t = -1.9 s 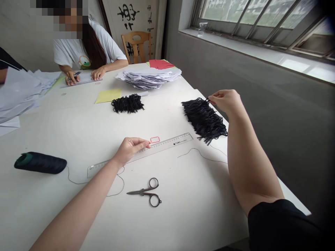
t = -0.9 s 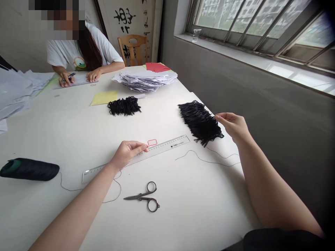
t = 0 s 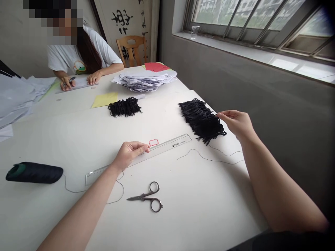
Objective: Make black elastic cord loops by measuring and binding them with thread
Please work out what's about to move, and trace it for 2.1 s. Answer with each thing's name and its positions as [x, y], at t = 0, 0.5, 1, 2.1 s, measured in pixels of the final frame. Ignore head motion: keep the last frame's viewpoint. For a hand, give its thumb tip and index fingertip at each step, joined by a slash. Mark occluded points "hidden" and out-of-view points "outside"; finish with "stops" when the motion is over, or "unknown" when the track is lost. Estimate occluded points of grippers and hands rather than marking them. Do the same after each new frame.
left hand: [148, 146]/[148, 151] [147, 145]/[148, 150] [148, 145]/[148, 150] [134, 136]/[139, 146]

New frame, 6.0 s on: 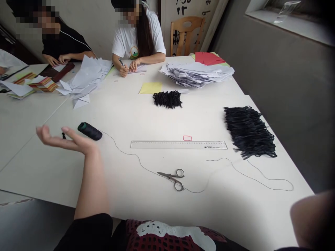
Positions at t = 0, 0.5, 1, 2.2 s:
long black thread: hidden [139, 120] [138, 135] [142, 119]
left hand: [69, 124]/[51, 122] [112, 126]/[107, 140] [81, 129]/[81, 131] [133, 119]/[132, 120]

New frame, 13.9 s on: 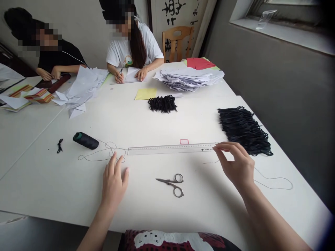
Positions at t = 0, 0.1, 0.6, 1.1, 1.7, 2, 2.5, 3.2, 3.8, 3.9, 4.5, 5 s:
long black thread: [118, 148] [119, 147] [122, 145] [128, 138] [131, 138] [127, 138] [126, 135] [128, 134] [130, 133] [130, 133] [126, 132] [126, 130]
shorter black thread: [272, 188] [272, 188] [272, 188] [272, 188] [272, 188] [272, 188] [272, 188] [272, 188] [272, 188] [280, 185] [245, 163] [203, 158]
left hand: [127, 168]/[125, 156] [128, 172]/[126, 159] [130, 164]/[127, 152] [131, 159]/[130, 148] [126, 157]/[114, 151] [119, 157]/[104, 154] [111, 157]/[94, 156] [170, 152]/[173, 142] [186, 132]/[182, 136] [184, 132]/[180, 135] [180, 120]/[180, 125] [181, 123]/[183, 129]
right hand: [217, 148]/[215, 148] [221, 146]/[219, 146] [224, 141]/[223, 143] [239, 139]/[237, 142] [240, 142]/[238, 144] [256, 142]/[253, 143] [235, 145]/[235, 146] [204, 157]/[204, 157] [215, 156]/[213, 159] [219, 161]/[214, 165] [180, 126]/[185, 128] [180, 125]/[179, 127]

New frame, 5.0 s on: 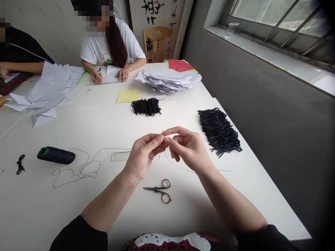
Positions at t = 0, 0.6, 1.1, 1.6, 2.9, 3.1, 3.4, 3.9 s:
long black thread: [102, 149] [102, 148] [101, 148] [100, 149] [102, 149] [101, 148] [101, 149] [100, 165]
shorter black thread: [186, 169] [186, 168] [184, 168] [178, 168] [179, 170] [179, 170] [181, 170] [160, 158]
left hand: [163, 135]/[166, 141] [166, 137]/[167, 141] [163, 135]/[168, 142] [162, 136]/[166, 146] [160, 134]/[162, 143] [161, 135]/[163, 144] [163, 135]/[164, 144] [158, 148]/[159, 137]
right hand: [162, 139]/[162, 138] [165, 136]/[164, 141] [166, 135]/[166, 140] [165, 133]/[162, 140] [162, 134]/[160, 137] [160, 136]/[159, 137] [178, 123]/[181, 128] [180, 129]/[183, 136]

